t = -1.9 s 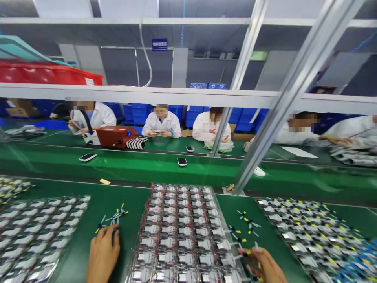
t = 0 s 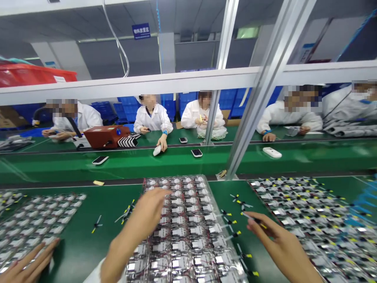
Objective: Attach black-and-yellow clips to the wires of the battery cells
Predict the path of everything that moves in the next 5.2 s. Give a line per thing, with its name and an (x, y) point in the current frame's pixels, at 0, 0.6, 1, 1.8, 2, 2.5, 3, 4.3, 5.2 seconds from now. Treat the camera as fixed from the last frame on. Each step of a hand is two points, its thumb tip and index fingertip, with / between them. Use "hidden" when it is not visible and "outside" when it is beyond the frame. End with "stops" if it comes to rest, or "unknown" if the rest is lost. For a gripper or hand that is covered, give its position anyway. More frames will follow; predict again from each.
black-and-yellow clip: (257, 222) (237, 211) (240, 217) (228, 205) (228, 205) (225, 205) stops
left hand: (161, 201)/(170, 195) (213, 218)/(215, 220) (215, 219)/(215, 219) (207, 213)/(210, 211) (206, 214)/(210, 212) (210, 211)/(211, 201) (210, 212)/(211, 205) stops
right hand: (247, 224)/(246, 217) (229, 209)/(225, 209) (233, 221)/(232, 215) (222, 204)/(220, 204) (222, 208)/(221, 208) (217, 206)/(215, 206) (215, 206)/(214, 207) stops

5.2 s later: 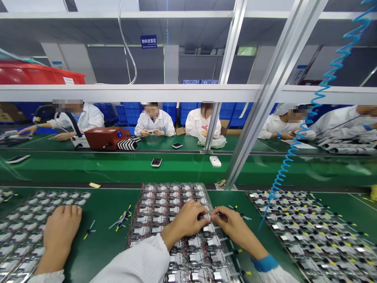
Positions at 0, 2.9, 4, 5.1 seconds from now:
black-and-yellow clip: hidden (209, 239) (229, 207) (221, 205)
left hand: (210, 221)/(208, 216) (207, 249)/(207, 232) (199, 211)/(208, 211) (200, 214)/(211, 208)
right hand: (211, 215)/(212, 218) (222, 250)/(217, 226) (222, 206)/(221, 206) (214, 205)/(210, 205)

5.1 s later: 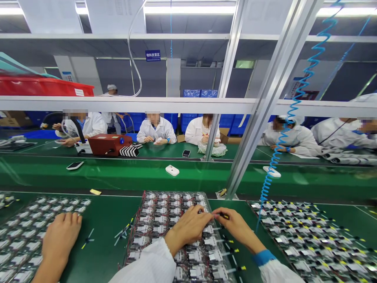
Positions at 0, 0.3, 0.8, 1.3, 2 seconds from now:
left hand: (201, 225)/(213, 219) (210, 225)/(211, 220) (208, 224)/(209, 206) (208, 223)/(210, 210) (208, 223)/(209, 215)

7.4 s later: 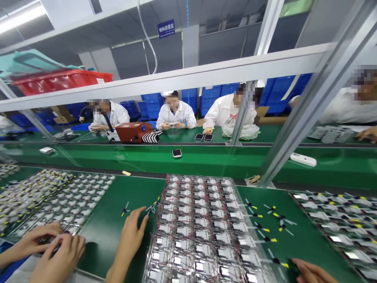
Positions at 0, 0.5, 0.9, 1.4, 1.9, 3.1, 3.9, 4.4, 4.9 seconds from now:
black-and-yellow clip: (151, 208) (148, 208) (186, 212) (264, 220) (282, 215) (246, 193) (243, 191) stops

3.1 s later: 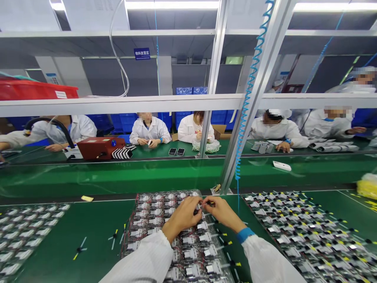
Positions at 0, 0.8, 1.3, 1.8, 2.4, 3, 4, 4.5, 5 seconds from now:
black-and-yellow clip: (123, 233) (123, 233) (123, 233) (123, 233) (123, 233) (123, 233) (123, 233) (118, 240) (110, 232)
left hand: (200, 211)/(203, 204) (201, 209)/(202, 204) (201, 209)/(202, 203) (201, 210)/(202, 204) (203, 210)/(203, 203) (203, 209)/(203, 203) (104, 265)/(104, 259) (115, 242)/(118, 240) (114, 237)/(110, 234)
right hand: (204, 205)/(202, 206) (203, 206)/(202, 207) (204, 206)/(202, 208) (203, 206)/(202, 208) (237, 236)/(236, 232) (242, 240)/(241, 230) (237, 249)/(240, 237) (237, 249)/(239, 238) (221, 237)/(223, 227)

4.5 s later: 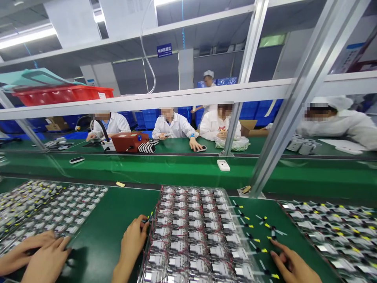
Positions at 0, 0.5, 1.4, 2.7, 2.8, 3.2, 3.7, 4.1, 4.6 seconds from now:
black-and-yellow clip: (148, 220) (144, 212) (223, 233) (236, 192) (236, 191) (231, 189) stops
left hand: (145, 222)/(147, 221) (147, 217)/(141, 214) (184, 240)/(184, 236) (216, 181)/(216, 184) (214, 179)/(214, 181) (220, 187)/(223, 188) (217, 189)/(222, 191) (217, 189)/(222, 190) (221, 191)/(220, 186)
right hand: (273, 254)/(273, 245) (254, 238)/(255, 228) (225, 234)/(224, 239) (240, 194)/(236, 194) (234, 192)/(234, 193) (231, 191)/(233, 192) (230, 191)/(233, 193) (229, 192)/(230, 193) (228, 189)/(228, 191)

